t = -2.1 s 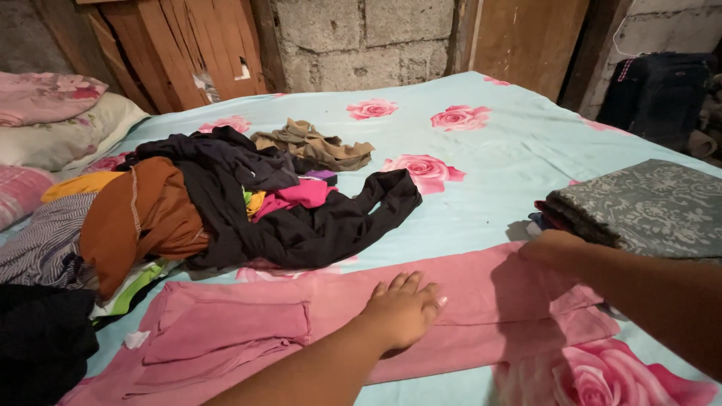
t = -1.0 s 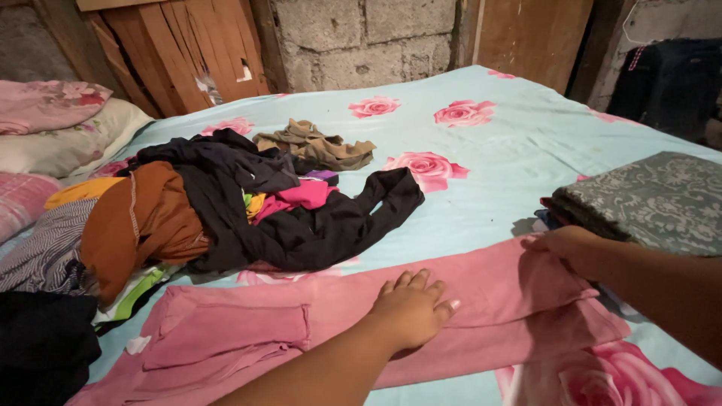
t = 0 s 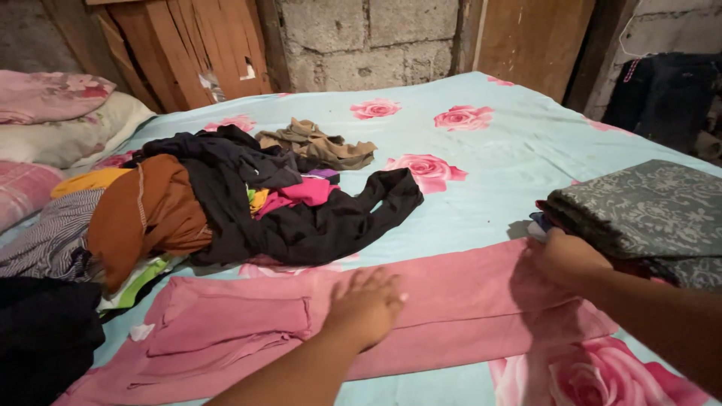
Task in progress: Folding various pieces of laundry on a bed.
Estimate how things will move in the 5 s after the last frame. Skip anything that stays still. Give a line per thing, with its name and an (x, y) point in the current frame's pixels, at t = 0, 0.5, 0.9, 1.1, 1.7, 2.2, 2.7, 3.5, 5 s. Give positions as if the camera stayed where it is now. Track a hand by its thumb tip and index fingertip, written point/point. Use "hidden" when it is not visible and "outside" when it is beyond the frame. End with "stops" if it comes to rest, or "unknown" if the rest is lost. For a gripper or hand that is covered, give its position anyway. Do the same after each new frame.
pink long-sleeved garment: (350, 318) (347, 324) (347, 324) (347, 324) (347, 324) (355, 317) (355, 311) (357, 307) (357, 305)
left hand: (401, 299)/(397, 276) (375, 317)/(377, 278) (385, 303)/(377, 278) (386, 301)/(377, 278) (444, 313)/(421, 283) (473, 313)/(471, 306) (500, 367)/(487, 344) (443, 328)/(441, 324) (411, 366)/(417, 359)
right hand: (526, 243)/(548, 246) (373, 300)/(374, 280) (396, 308)/(410, 285) (415, 308)/(432, 281) (477, 303)/(495, 277) (552, 311)/(576, 296) (579, 304)/(589, 309) (558, 283)/(558, 298) (588, 309)/(594, 317)

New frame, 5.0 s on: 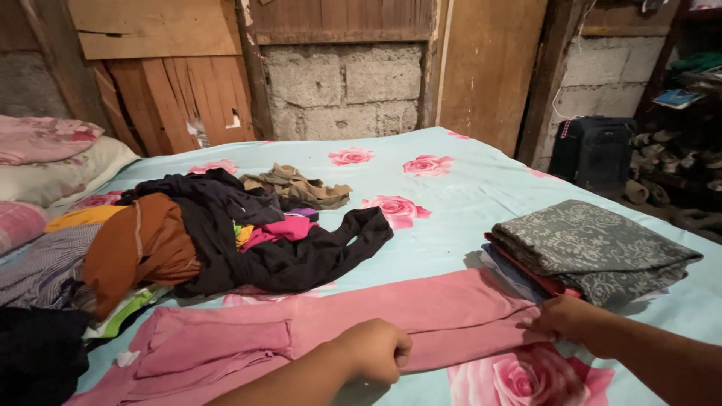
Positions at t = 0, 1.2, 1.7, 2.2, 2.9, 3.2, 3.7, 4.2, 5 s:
pink long-sleeved garment: (338, 327) (336, 328) (334, 331) (330, 332) (330, 340) stops
left hand: (388, 373)/(393, 367) (379, 353)/(392, 349) (412, 398)/(423, 371) (432, 392)/(425, 388) (441, 384)/(427, 386) (425, 329)/(434, 334) (413, 311)/(400, 283) (450, 321)/(418, 284) (362, 333)/(357, 297)
right hand: (537, 323)/(543, 329) (535, 350)/(537, 351) (469, 305)/(475, 283) (445, 336)/(427, 320) (437, 318)/(422, 310) (431, 315)/(420, 309) (439, 314)/(426, 304) (437, 299)/(426, 282) (349, 342)/(347, 314)

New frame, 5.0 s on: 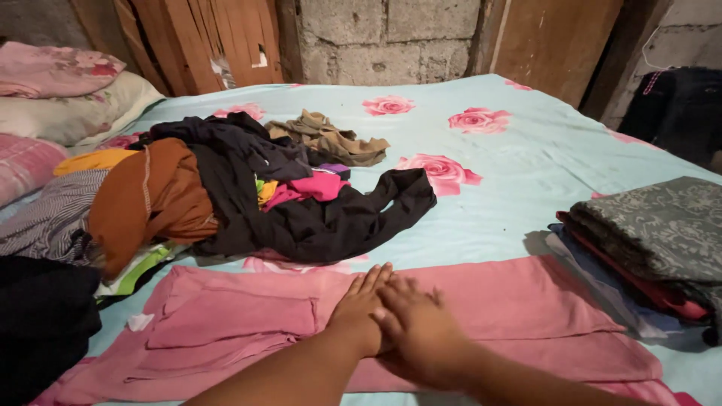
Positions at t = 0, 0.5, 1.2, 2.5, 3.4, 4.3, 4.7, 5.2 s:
left hand: (397, 319)/(392, 275) (421, 328)/(393, 297) (430, 343)/(402, 301) (387, 336)/(360, 299) (491, 370)/(478, 327) (431, 332)/(415, 300) (450, 321)/(428, 288) (439, 296)/(432, 276)
right hand: (381, 330)/(380, 296) (442, 330)/(444, 293) (552, 334)/(545, 303) (517, 345)/(513, 310) (512, 373)/(497, 338) (554, 356)/(541, 330) (520, 335)/(514, 300) (448, 310)/(442, 281)

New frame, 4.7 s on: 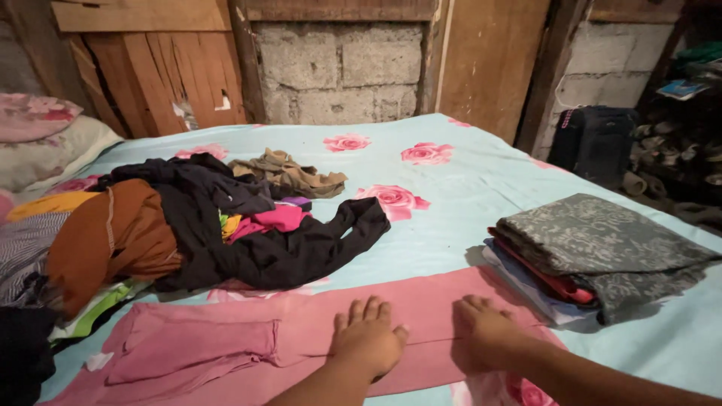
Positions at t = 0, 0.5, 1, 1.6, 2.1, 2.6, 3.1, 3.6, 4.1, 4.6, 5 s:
left hand: (403, 328)/(384, 302) (393, 308)/(388, 291) (354, 304)/(341, 282) (341, 304)/(319, 283) (341, 306)/(321, 284) (341, 305)/(320, 283) (340, 305)/(321, 283) (341, 305)/(322, 284) (349, 298)/(327, 278) (406, 295)/(401, 272) (385, 303)/(379, 280)
right hand: (466, 337)/(460, 307) (405, 322)/(399, 297) (413, 307)/(409, 286) (439, 289)/(463, 267) (414, 302)/(410, 286) (467, 281)/(464, 277) (459, 272)/(461, 278) (483, 276)/(482, 273) (475, 262)/(480, 260) (416, 299)/(407, 277) (447, 292)/(458, 269)

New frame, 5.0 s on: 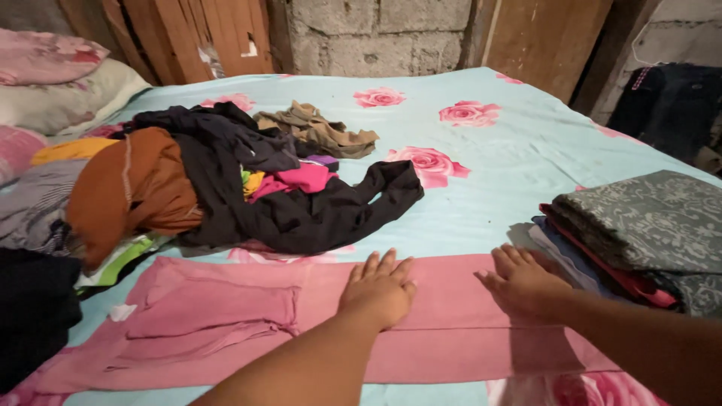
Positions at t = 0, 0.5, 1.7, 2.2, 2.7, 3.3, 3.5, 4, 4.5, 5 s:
left hand: (412, 284)/(407, 256) (361, 278)/(341, 257) (242, 296)/(252, 271) (198, 292)/(181, 268) (195, 296)/(168, 275) (183, 311)/(181, 276) (251, 310)/(245, 285) (272, 330)/(268, 295) (214, 346)/(209, 308) (157, 360)/(156, 319)
right hand: (482, 274)/(497, 248) (474, 276)/(488, 262) (316, 304)/(320, 274) (318, 307)/(320, 275) (331, 315)/(333, 281) (354, 317)/(364, 284) (354, 334)/(360, 298) (362, 342)/(365, 307) (369, 333)/(377, 303) (380, 355)/(374, 325)

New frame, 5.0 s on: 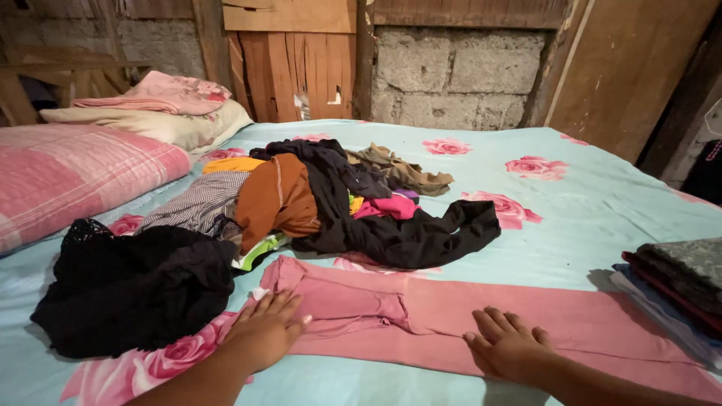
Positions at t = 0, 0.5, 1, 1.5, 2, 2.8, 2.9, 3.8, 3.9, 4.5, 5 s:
pink long-sleeved garment: (444, 326) (444, 326) (444, 326) (444, 326) (444, 326) (444, 326) (444, 326) (436, 320) (439, 317) (440, 314) (391, 315)
left hand: (305, 324)/(298, 295) (301, 319)/(295, 295) (335, 314)/(306, 293) (398, 318)/(375, 294) (451, 335)/(436, 307) (515, 353)/(499, 322) (522, 356)/(505, 324) (533, 334)/(520, 326) (544, 332)/(529, 328) (567, 280)/(539, 296) (457, 255)/(476, 279)
right hand: (475, 359)/(467, 335) (477, 363)/(468, 338) (483, 360)/(475, 336) (511, 353)/(527, 324) (552, 359)/(567, 330) (581, 356)/(608, 326) (589, 352)/(617, 333) (639, 331)/(643, 345) (639, 330)/(642, 346) (605, 295)/(600, 293) (514, 273)/(492, 266)

